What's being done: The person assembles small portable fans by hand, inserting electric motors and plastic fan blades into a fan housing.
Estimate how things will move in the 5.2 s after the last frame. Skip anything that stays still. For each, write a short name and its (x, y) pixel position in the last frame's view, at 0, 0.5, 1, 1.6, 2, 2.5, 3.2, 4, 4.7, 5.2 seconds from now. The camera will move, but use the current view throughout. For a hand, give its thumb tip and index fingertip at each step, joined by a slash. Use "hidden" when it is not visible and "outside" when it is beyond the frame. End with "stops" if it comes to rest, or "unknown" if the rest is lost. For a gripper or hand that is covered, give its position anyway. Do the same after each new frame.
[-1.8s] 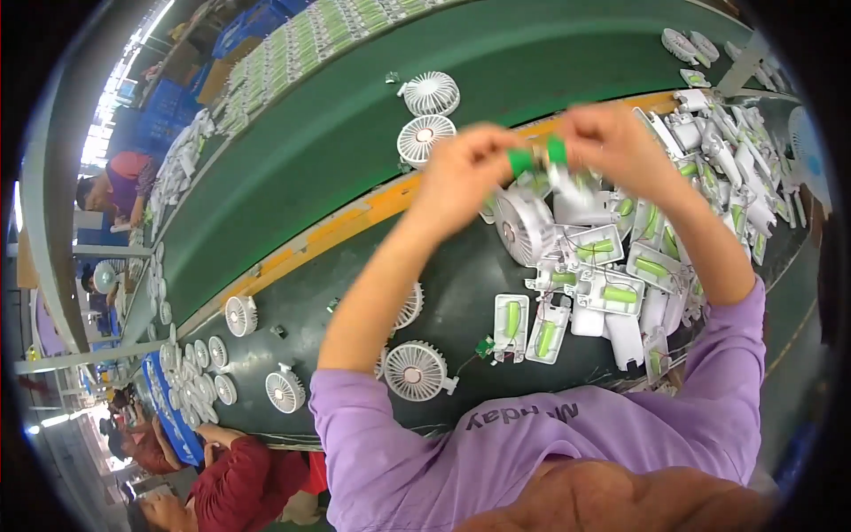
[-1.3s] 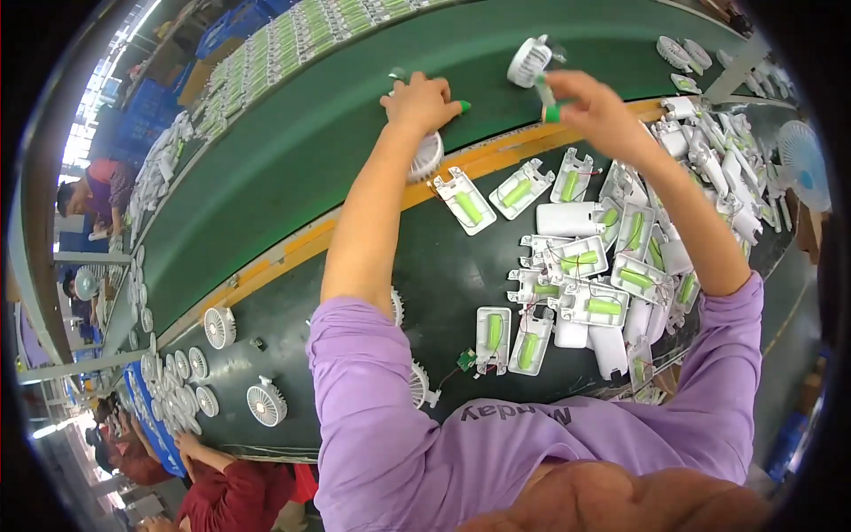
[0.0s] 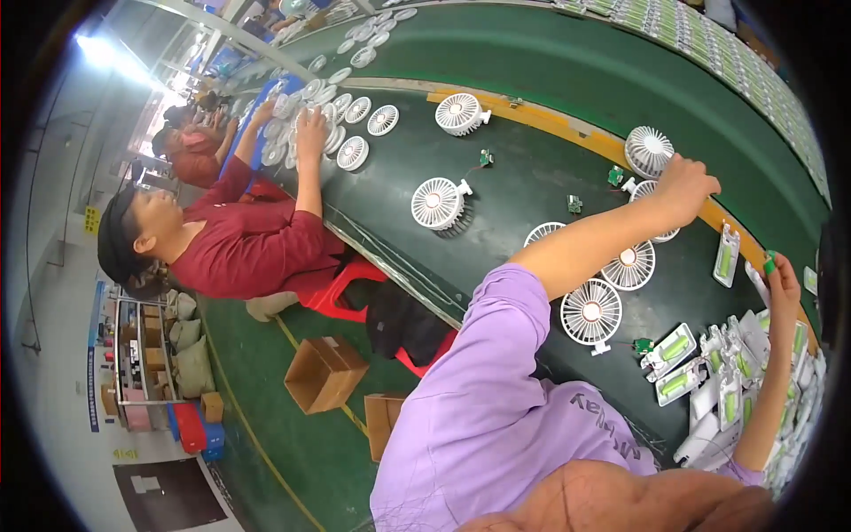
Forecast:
white fan head with circuit board: (649, 150) (699, 186) (753, 211) (760, 225) (751, 235) (776, 218) hidden hidden hidden hidden
white handle shell with green battery: (758, 282) (747, 294) (742, 280) (737, 294) (747, 258) hidden hidden hidden hidden hidden
white fan head with circuit board: (654, 213) (654, 213) (654, 213) (654, 213) (654, 213) (658, 216) (703, 192) (694, 184) (690, 184) (697, 196)
white handle shell with green battery: (726, 255) (726, 255) (726, 255) (726, 255) (726, 255) (726, 255) (726, 255) (764, 269) stops
left hand: (699, 197)/(710, 193) (730, 238)/(741, 220) (725, 240)/(736, 234) (730, 260)/(735, 261) (729, 230)/(736, 216) (650, 244)/(679, 210) (679, 219)/(680, 216) (670, 246)/(696, 251) (685, 252)/(694, 245) (699, 261)/(707, 255)
right hand: (772, 266)/(768, 256) (763, 277)/(762, 256) (754, 266)/(748, 257) (749, 273)/(746, 275) (761, 236)/(758, 246) (738, 236)/(745, 224) (725, 268)/(729, 250) (728, 265)/(727, 248) (732, 269)/(734, 257) (742, 278)/(739, 264)

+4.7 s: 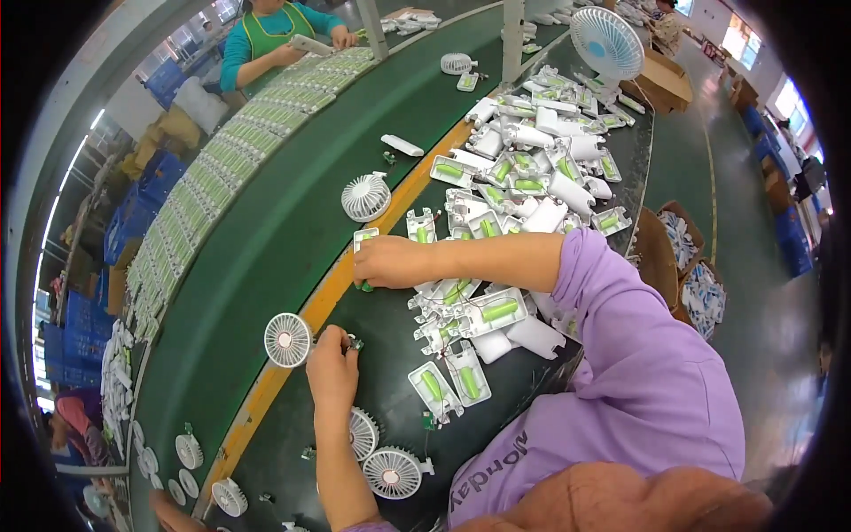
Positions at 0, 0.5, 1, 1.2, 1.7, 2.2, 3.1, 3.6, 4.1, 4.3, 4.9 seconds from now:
white fan head with circuit board: (287, 339) (297, 337) (294, 339) (285, 347) (294, 342) (298, 344) (308, 346) (346, 335) (312, 314) (321, 233) (321, 233)
white handle shell with green battery: (366, 247) (369, 252) (367, 270) (362, 260) (360, 258) (354, 316) (355, 339) (385, 329) (309, 257) (290, 211) (290, 211)
white fan head with circuit board: (189, 450) (189, 450) (189, 450) (189, 450) (189, 450) (189, 450) (189, 450) (189, 450) (189, 450) (189, 450) (237, 357)
left hand: (350, 350)/(342, 342) (356, 340)/(351, 330) (350, 329)/(342, 323) (348, 325)/(341, 318) (344, 329)/(339, 324) (343, 325)/(337, 318) (347, 328)/(347, 318) (347, 342)/(348, 335) (279, 333)/(257, 319) (256, 345)/(233, 329) (262, 344)/(254, 338)
right hand: (372, 284)/(361, 280) (381, 271)/(368, 274) (376, 261)/(361, 260) (374, 238)/(361, 231) (385, 274)/(374, 276) (363, 299)/(353, 294) (365, 306)/(364, 299) (363, 324)/(366, 317) (324, 202)/(330, 211) (347, 181)/(338, 162) (437, 292)/(426, 289)

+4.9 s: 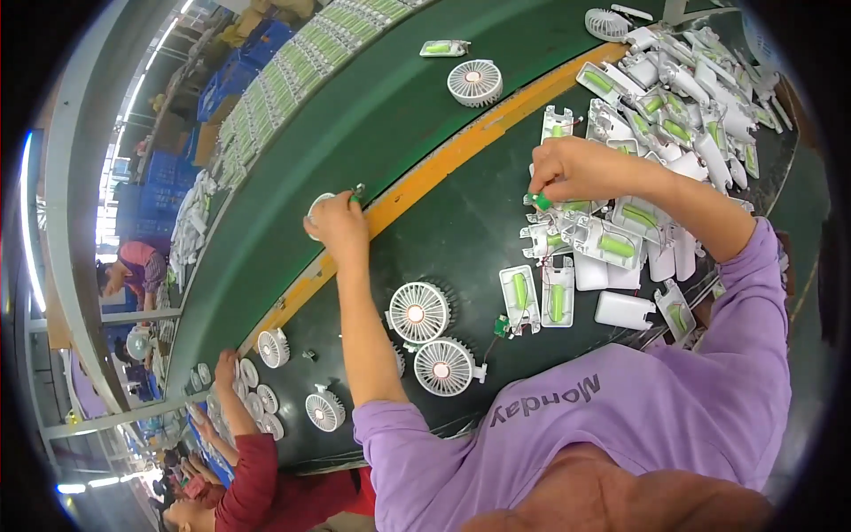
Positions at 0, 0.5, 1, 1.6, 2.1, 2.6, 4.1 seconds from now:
white fan head with circuit board: (323, 210) (361, 203) (353, 207) (386, 206) (403, 208) (430, 209) (447, 106)
white handle shell with green battery: (548, 202) (495, 183) (485, 197) (473, 207) (472, 214) (475, 214) (452, 96)
white fan head with circuit board: (419, 313) (419, 313) (419, 313) (419, 313) (419, 313) (419, 313) (384, 245)
white handle shell with green battery: (520, 295) (520, 295) (520, 295) (520, 295) (520, 295) (520, 295) (495, 236)
left hand: (353, 203)/(347, 195) (433, 203)/(425, 188) (446, 204)/(429, 180) (442, 198)/(441, 187) (453, 209)/(456, 196) (458, 203)/(465, 195) (422, 261)/(418, 237)
right hand: (556, 199)/(546, 192) (483, 164)/(468, 151) (471, 180)/(465, 182) (481, 179)/(471, 170) (479, 183)/(478, 179) (478, 184)/(484, 178) (485, 229)/(474, 224)

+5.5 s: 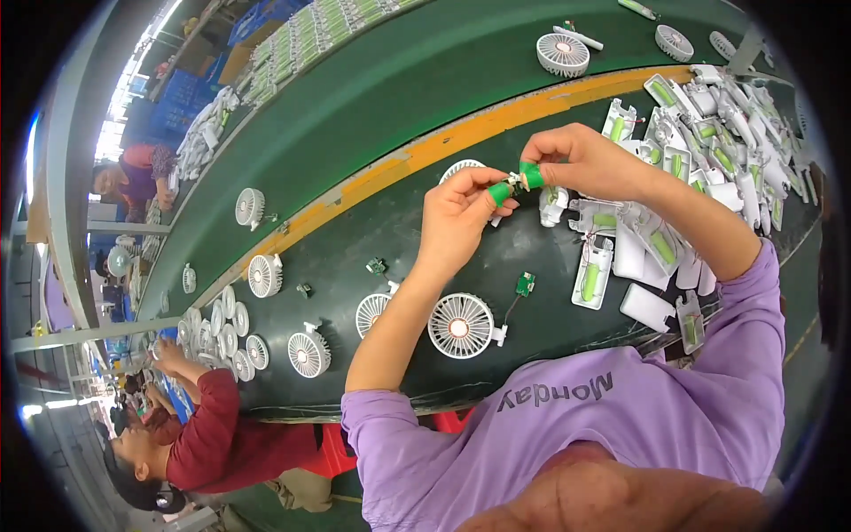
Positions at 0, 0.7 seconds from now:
white fan head with circuit board: (465, 182) (486, 184)

